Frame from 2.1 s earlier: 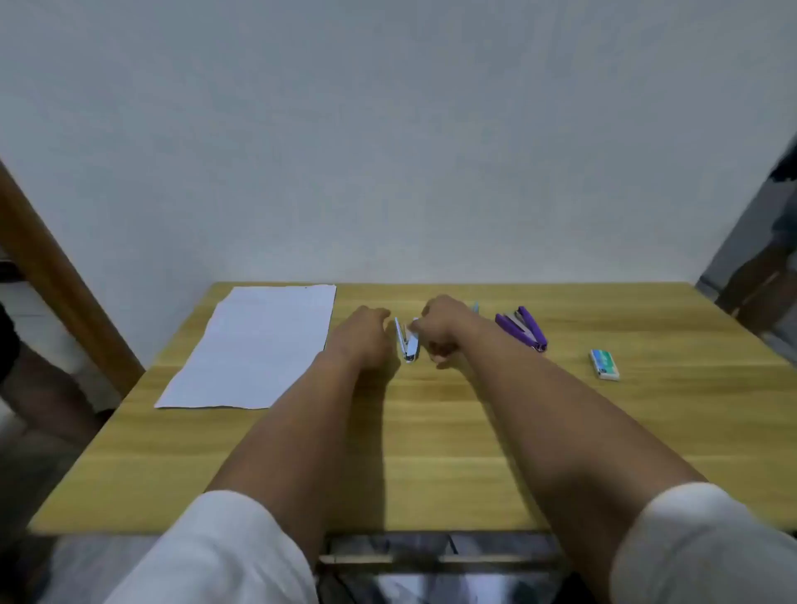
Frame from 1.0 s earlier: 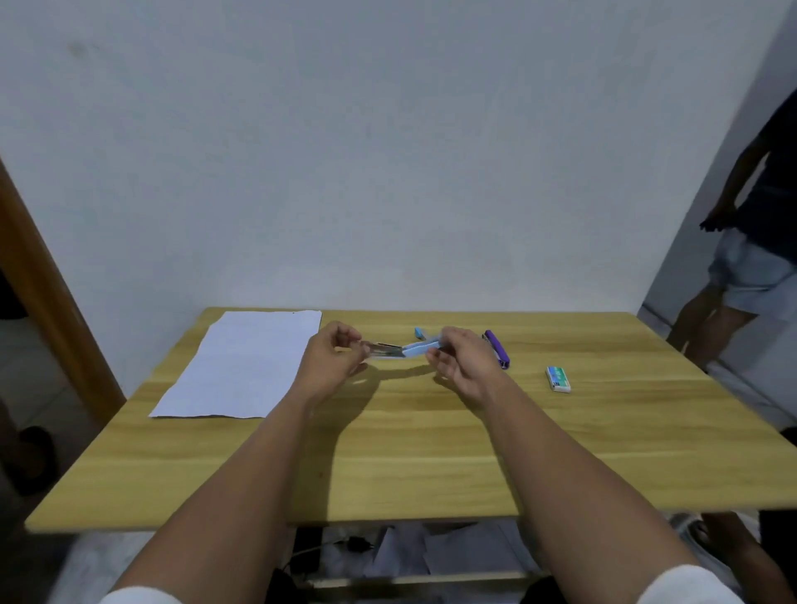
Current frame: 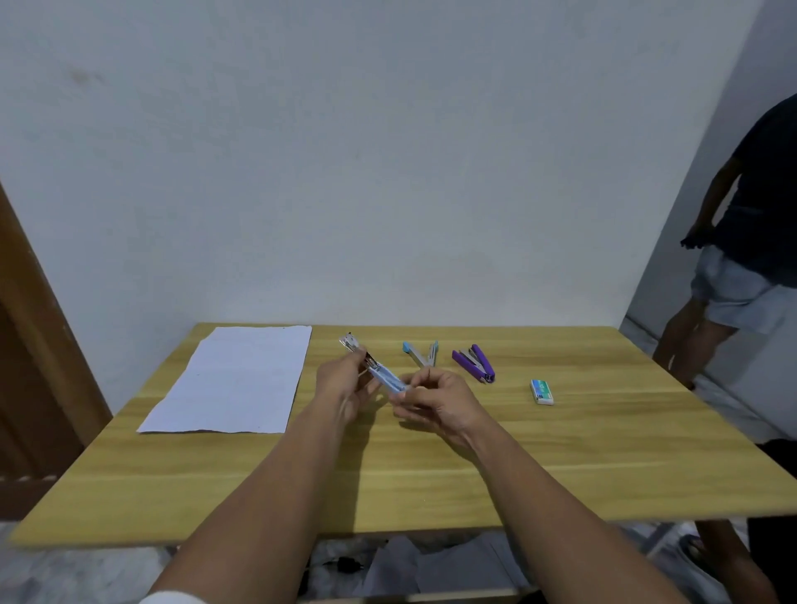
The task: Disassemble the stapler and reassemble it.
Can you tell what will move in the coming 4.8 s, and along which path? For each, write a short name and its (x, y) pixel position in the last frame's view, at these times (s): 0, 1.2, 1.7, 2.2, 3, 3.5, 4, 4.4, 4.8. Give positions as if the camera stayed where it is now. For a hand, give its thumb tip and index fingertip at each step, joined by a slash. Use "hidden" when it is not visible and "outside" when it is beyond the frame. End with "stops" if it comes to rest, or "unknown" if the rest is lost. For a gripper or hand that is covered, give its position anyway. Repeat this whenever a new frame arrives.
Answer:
light blue stapler: (377, 367) (389, 386) (383, 394) (371, 402) (373, 401) (372, 401) (398, 407) (377, 385) (370, 357)
left hand: (366, 350)/(372, 358) (377, 391)/(388, 380) (379, 393)/(381, 387) (369, 404)/(358, 401) (366, 405)/(353, 404) (365, 407)/(352, 407) (421, 387)/(415, 407) (380, 377)/(365, 389) (364, 361)/(361, 360)
right hand: (395, 404)/(406, 392) (398, 378)/(393, 382) (392, 397)/(387, 385) (386, 399)/(379, 390) (397, 399)/(379, 393) (398, 401)/(379, 388) (440, 377)/(412, 361) (455, 362)/(448, 392) (451, 376)/(463, 386)

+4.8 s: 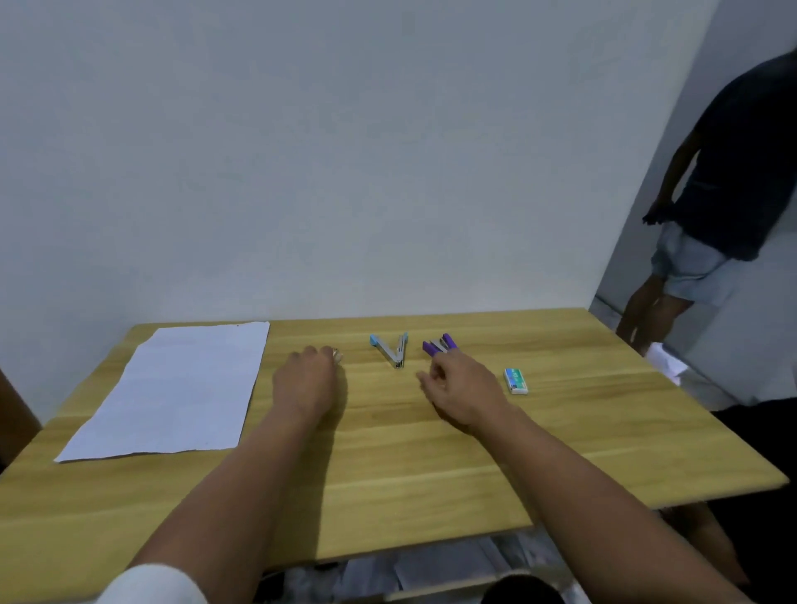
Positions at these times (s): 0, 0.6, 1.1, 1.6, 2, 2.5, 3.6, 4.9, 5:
small green and blue staple box: (516, 380) (458, 349) (359, 362) (349, 361) (350, 359) (354, 362) (365, 363) (391, 361) (390, 361)
left hand: (329, 360)/(325, 359) (371, 334)/(365, 335) (351, 358)/(347, 362) (336, 354)/(334, 363) (342, 351)/(344, 360) (344, 354)/(346, 361) (360, 359)/(363, 365) (384, 355)/(383, 355) (381, 356)/(381, 355)
right hand: (423, 372)/(436, 382) (448, 355)/(458, 343) (363, 376)/(369, 358) (372, 367)/(378, 366) (372, 356)/(375, 360) (374, 362)/(372, 360) (411, 338)/(409, 342) (402, 365)/(401, 361) (403, 366)/(399, 362)

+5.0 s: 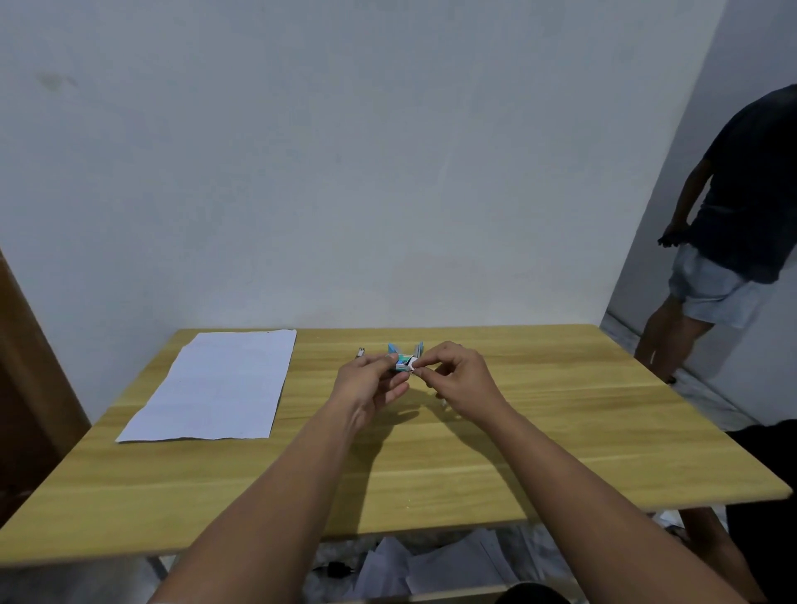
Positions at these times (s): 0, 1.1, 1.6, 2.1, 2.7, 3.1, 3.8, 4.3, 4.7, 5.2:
light blue stapler: (361, 354) (361, 354) (361, 354) (361, 354) (362, 365) (351, 382) (340, 390) (335, 394) stops
small green and blue staple box: (405, 362) (401, 360) (404, 363) (502, 371) (513, 382) stops
small strip of staples: hidden hidden hidden (500, 403) hidden hidden (376, 412) (349, 388) hidden hidden
left hand: (397, 360)/(397, 360) (394, 356)/(396, 359) (400, 356)/(401, 361) (371, 351)/(356, 346) (353, 376)/(364, 359) (347, 391)/(358, 360) (341, 397)/(335, 394) (339, 399)/(337, 395) stops
right hand: (416, 369)/(413, 366) (413, 364)/(409, 358) (413, 362)/(413, 358) (501, 375)/(508, 375) (501, 399)/(497, 407) (438, 397)/(445, 391) (383, 415)/(381, 415) (348, 387)/(349, 390) stops

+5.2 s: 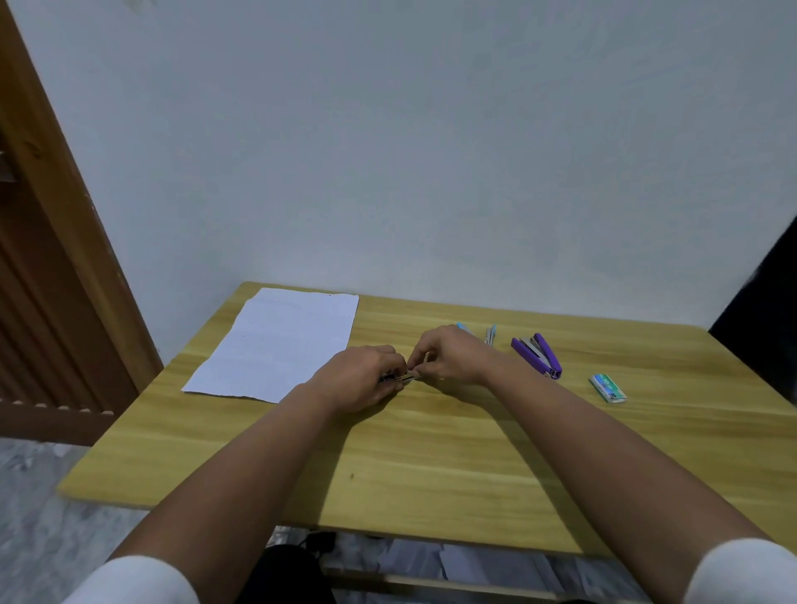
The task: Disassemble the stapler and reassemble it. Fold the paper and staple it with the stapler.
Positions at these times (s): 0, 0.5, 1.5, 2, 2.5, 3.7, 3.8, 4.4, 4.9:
light blue stapler: (401, 376) (416, 374) (414, 367) (381, 306) (353, 319) (413, 284) (412, 283) (384, 290) (444, 284)
white sheet of paper: (279, 344) (279, 344) (279, 344) (279, 344) (279, 344) (311, 347) (306, 352) (327, 344) (313, 352)
left hand: (401, 380)/(401, 373) (406, 383)/(410, 374) (407, 371)/(398, 370) (319, 322)/(314, 308) (258, 338)/(241, 334) (268, 277)/(271, 272) (271, 272)/(275, 265) (299, 270)/(298, 242) (279, 258)/(270, 278)
right hand: (414, 371)/(410, 368) (431, 372)/(425, 368) (439, 362)/(438, 340) (369, 278)/(372, 299) (335, 299)/(343, 314) (365, 309)/(379, 278) (374, 312)/(388, 297) (362, 308)/(374, 296) (407, 314)/(441, 304)

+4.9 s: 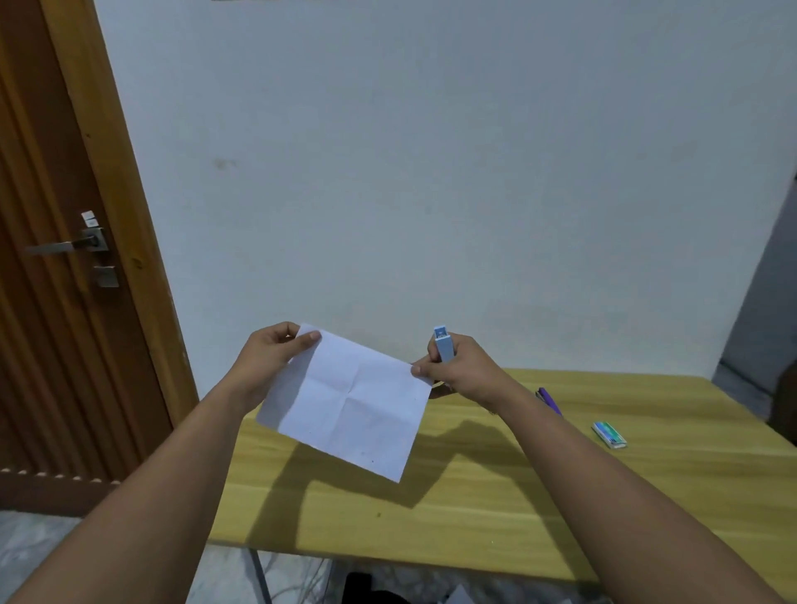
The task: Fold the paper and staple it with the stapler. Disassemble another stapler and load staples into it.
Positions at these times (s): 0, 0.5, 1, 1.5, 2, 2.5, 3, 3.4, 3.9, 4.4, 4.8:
light blue stapler: (443, 345) (451, 348) (446, 363) (434, 403) (422, 409) (407, 406) (420, 393) (427, 398) stops
grey stapler with blue tips: (490, 394) (490, 394) (490, 394) (490, 394) (490, 394) (490, 394) (490, 394) (472, 394) (448, 393) (466, 424) (452, 431)
white sheet of paper: (346, 400) (363, 357) (352, 368) (335, 358) (359, 351) (347, 362) (342, 395) stops
left hand: (320, 332)/(313, 348) (319, 347)/(344, 357) (345, 384)/(341, 373) (317, 370)/(293, 332) (339, 371)/(355, 350) (333, 372)/(333, 368) (338, 399)/(312, 379) (335, 400)/(313, 382) (448, 388)/(440, 390) (442, 421)/(442, 421) (438, 455)/(456, 416)
right hand: (416, 370)/(442, 360) (419, 360)/(435, 360) (419, 376)/(432, 378) (414, 385)/(410, 401) (407, 376)/(403, 399) (388, 379)/(389, 394) (421, 396)/(437, 399) (473, 385)/(480, 379) (446, 417)/(444, 411) (481, 415)/(490, 402) (471, 419)/(460, 418)

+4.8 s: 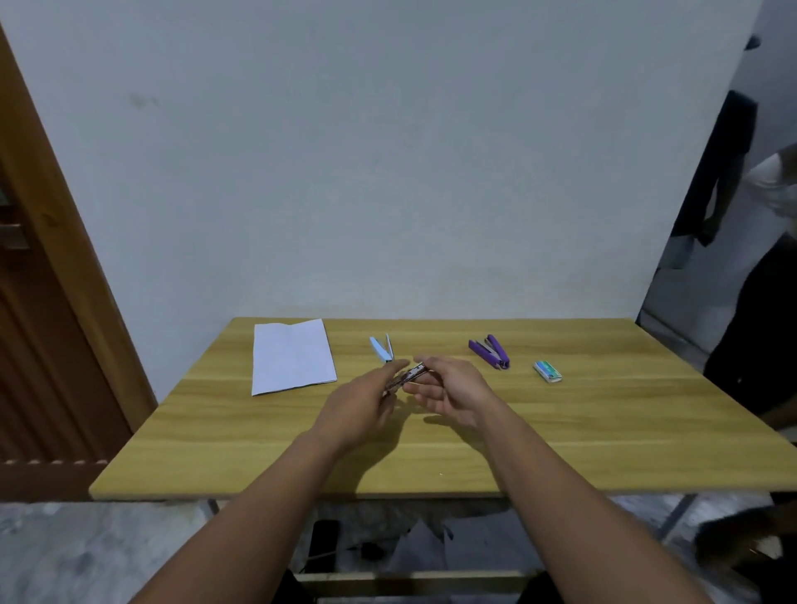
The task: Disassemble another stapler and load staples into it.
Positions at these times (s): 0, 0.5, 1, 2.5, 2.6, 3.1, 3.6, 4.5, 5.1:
grey stapler with blue tips: (406, 377) (415, 381) (423, 384) (427, 401) (425, 403) (426, 403) (419, 405) (434, 391) (439, 366)
left hand: (391, 397)/(408, 360) (406, 392)/(423, 372) (414, 395)/(436, 368) (417, 408)/(411, 405) (418, 409)/(411, 407) (409, 412)/(409, 405) (415, 406)/(411, 405) (414, 401)/(412, 398) (437, 357)/(447, 362)
right hand: (422, 363)/(412, 363) (436, 370)/(418, 373) (441, 371)/(425, 374) (446, 388)/(444, 393) (443, 392)/(444, 398) (444, 378)/(441, 385) (433, 387)/(435, 393) (454, 363)/(446, 365) (473, 365)/(452, 347)

